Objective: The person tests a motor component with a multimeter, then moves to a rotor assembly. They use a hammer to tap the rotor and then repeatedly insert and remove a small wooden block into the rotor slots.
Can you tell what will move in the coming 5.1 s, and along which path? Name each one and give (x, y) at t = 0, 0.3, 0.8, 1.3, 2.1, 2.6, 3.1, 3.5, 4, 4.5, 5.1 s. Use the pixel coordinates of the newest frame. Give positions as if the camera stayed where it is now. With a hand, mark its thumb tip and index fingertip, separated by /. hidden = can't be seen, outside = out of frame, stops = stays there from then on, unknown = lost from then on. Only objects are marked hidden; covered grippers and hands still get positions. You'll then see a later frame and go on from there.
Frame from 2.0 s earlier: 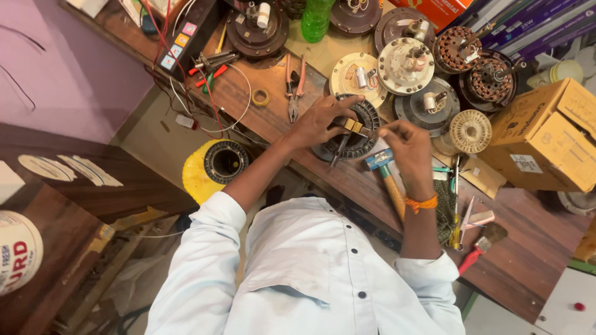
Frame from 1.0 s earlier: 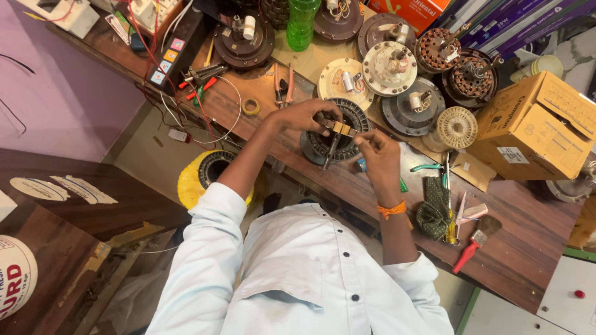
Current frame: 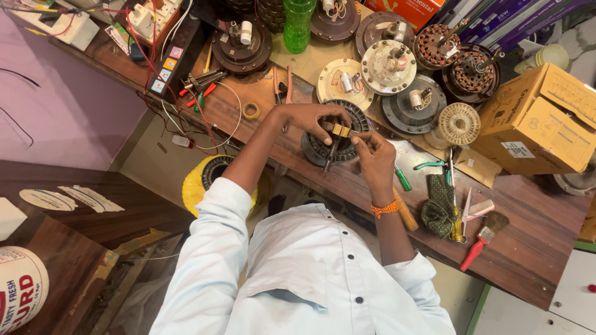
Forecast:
left hand: (331, 147)/(352, 126) (336, 137)/(352, 128) (348, 112)/(347, 121) (329, 164)/(333, 151) (336, 140)/(324, 129) (337, 141)/(347, 101) (336, 155)/(342, 146) (337, 144)/(335, 142) (339, 137)/(326, 129) (338, 142)/(345, 118) (339, 140)/(346, 121)
right hand: (354, 137)/(354, 140) (350, 139)/(352, 140) (342, 153)/(345, 153) (338, 165)/(340, 162) (365, 113)/(369, 111) (362, 136)/(362, 135) (343, 162)/(347, 161) (347, 119)/(353, 117) (364, 115)/(367, 115) (372, 127)/(374, 129) (342, 153)/(344, 153)

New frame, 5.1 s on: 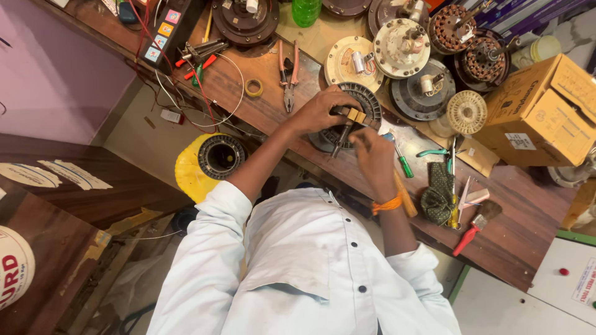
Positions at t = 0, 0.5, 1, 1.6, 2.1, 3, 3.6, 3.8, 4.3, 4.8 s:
left hand: (350, 124)/(359, 105) (349, 136)/(347, 131) (351, 124)/(345, 124) (347, 122)/(364, 88) (344, 123)/(360, 106) (347, 125)/(351, 108) (359, 127)/(365, 110) (356, 125)/(361, 109) (348, 152)/(355, 146) (349, 131)/(348, 129)
right hand: (354, 137)/(355, 138) (362, 129)/(365, 126) (368, 94)/(373, 93) (389, 115)/(389, 115) (381, 116)/(381, 118) (361, 135)/(363, 135) (366, 152)/(368, 150) (366, 153)/(368, 153) (360, 164)/(359, 161) (359, 99)/(360, 96)

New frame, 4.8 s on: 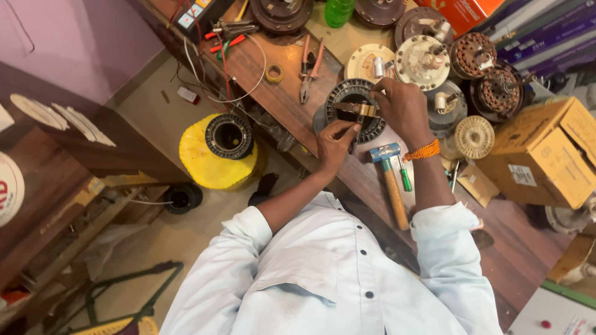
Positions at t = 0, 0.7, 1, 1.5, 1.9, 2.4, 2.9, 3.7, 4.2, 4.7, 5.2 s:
left hand: (358, 127)/(356, 125) (364, 119)/(355, 106) (358, 118)/(371, 80) (359, 121)/(368, 104) (352, 138)/(362, 129) (358, 125)/(358, 125) (359, 119)/(354, 122) (357, 120)/(366, 103) (357, 144)/(364, 138) (359, 122)/(356, 123) (360, 121)/(349, 104)
right hand: (373, 94)/(375, 92) (390, 87)/(394, 86) (412, 96)/(412, 94) (372, 138)/(372, 135) (366, 160)/(363, 157) (376, 93)/(377, 90) (375, 86)/(378, 83) (378, 133)/(378, 131) (370, 158)/(367, 156) (371, 92)/(373, 90) (385, 95)/(389, 91)

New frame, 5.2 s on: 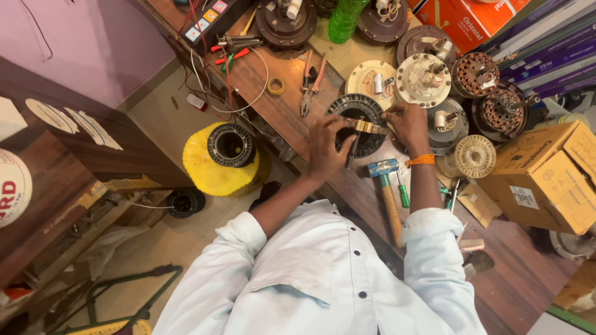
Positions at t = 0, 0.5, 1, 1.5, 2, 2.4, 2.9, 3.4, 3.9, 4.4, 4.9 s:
left hand: (355, 137)/(344, 121) (353, 135)/(366, 108) (354, 136)/(367, 119) (352, 158)/(360, 152) (353, 136)/(352, 132) (357, 138)/(352, 117) (355, 137)/(366, 116) (356, 159)/(359, 152) (355, 140)/(352, 139) (358, 138)/(363, 100) (353, 138)/(362, 118)
right hand: (382, 112)/(387, 108) (377, 146)/(377, 144) (370, 153)/(370, 151) (362, 170)/(361, 166) (367, 113)/(370, 109) (376, 111)/(380, 109) (371, 139)/(373, 138) (364, 164)/(362, 159) (368, 108)/(372, 105) (385, 108)/(389, 106) (362, 155)/(363, 153)

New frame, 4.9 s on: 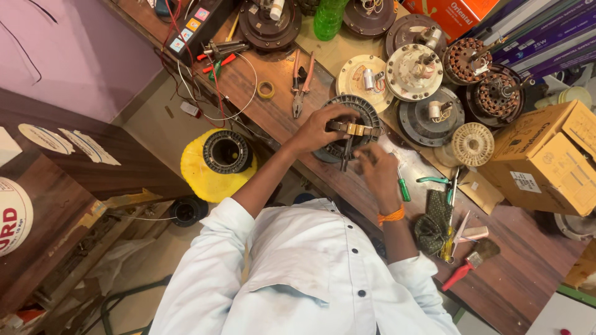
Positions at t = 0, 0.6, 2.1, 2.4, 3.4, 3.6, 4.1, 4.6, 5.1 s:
left hand: (346, 138)/(354, 117) (349, 143)/(345, 137) (347, 152)/(353, 143) (350, 151)/(349, 146) (349, 140)/(359, 109) (350, 141)/(360, 124) (343, 160)/(351, 155) (345, 142)/(346, 141) (352, 144)/(350, 143)
right hand: (356, 154)/(358, 152) (360, 122)/(365, 119) (351, 167)/(351, 163) (363, 150)/(366, 149) (383, 128)/(384, 128) (365, 144)/(367, 143) (355, 174)/(354, 169) (362, 117)/(365, 115) (361, 105)/(366, 101)

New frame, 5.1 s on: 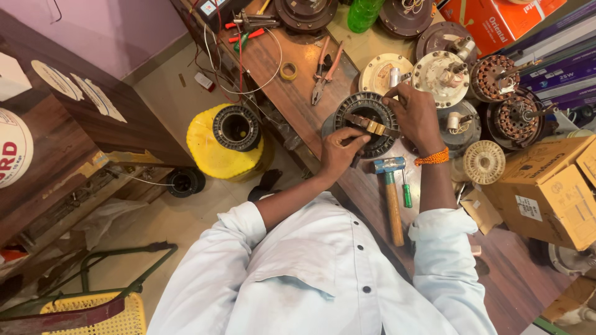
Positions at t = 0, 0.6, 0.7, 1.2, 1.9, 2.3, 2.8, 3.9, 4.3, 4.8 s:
left hand: (368, 138)/(366, 137) (368, 139)/(378, 107) (364, 136)/(381, 100) (362, 134)/(380, 108) (360, 138)/(355, 137) (365, 135)/(358, 133) (363, 134)/(377, 111) (362, 144)/(362, 142) (366, 136)/(363, 139) (364, 134)/(385, 102)
right hand: (385, 101)/(391, 98) (413, 109)/(417, 107) (415, 122)/(418, 121) (363, 163)/(363, 160) (383, 112)/(385, 109) (386, 102)/(391, 98) (409, 116)/(411, 117) (385, 115)/(388, 113) (393, 107)/(398, 105) (408, 140)/(411, 138)

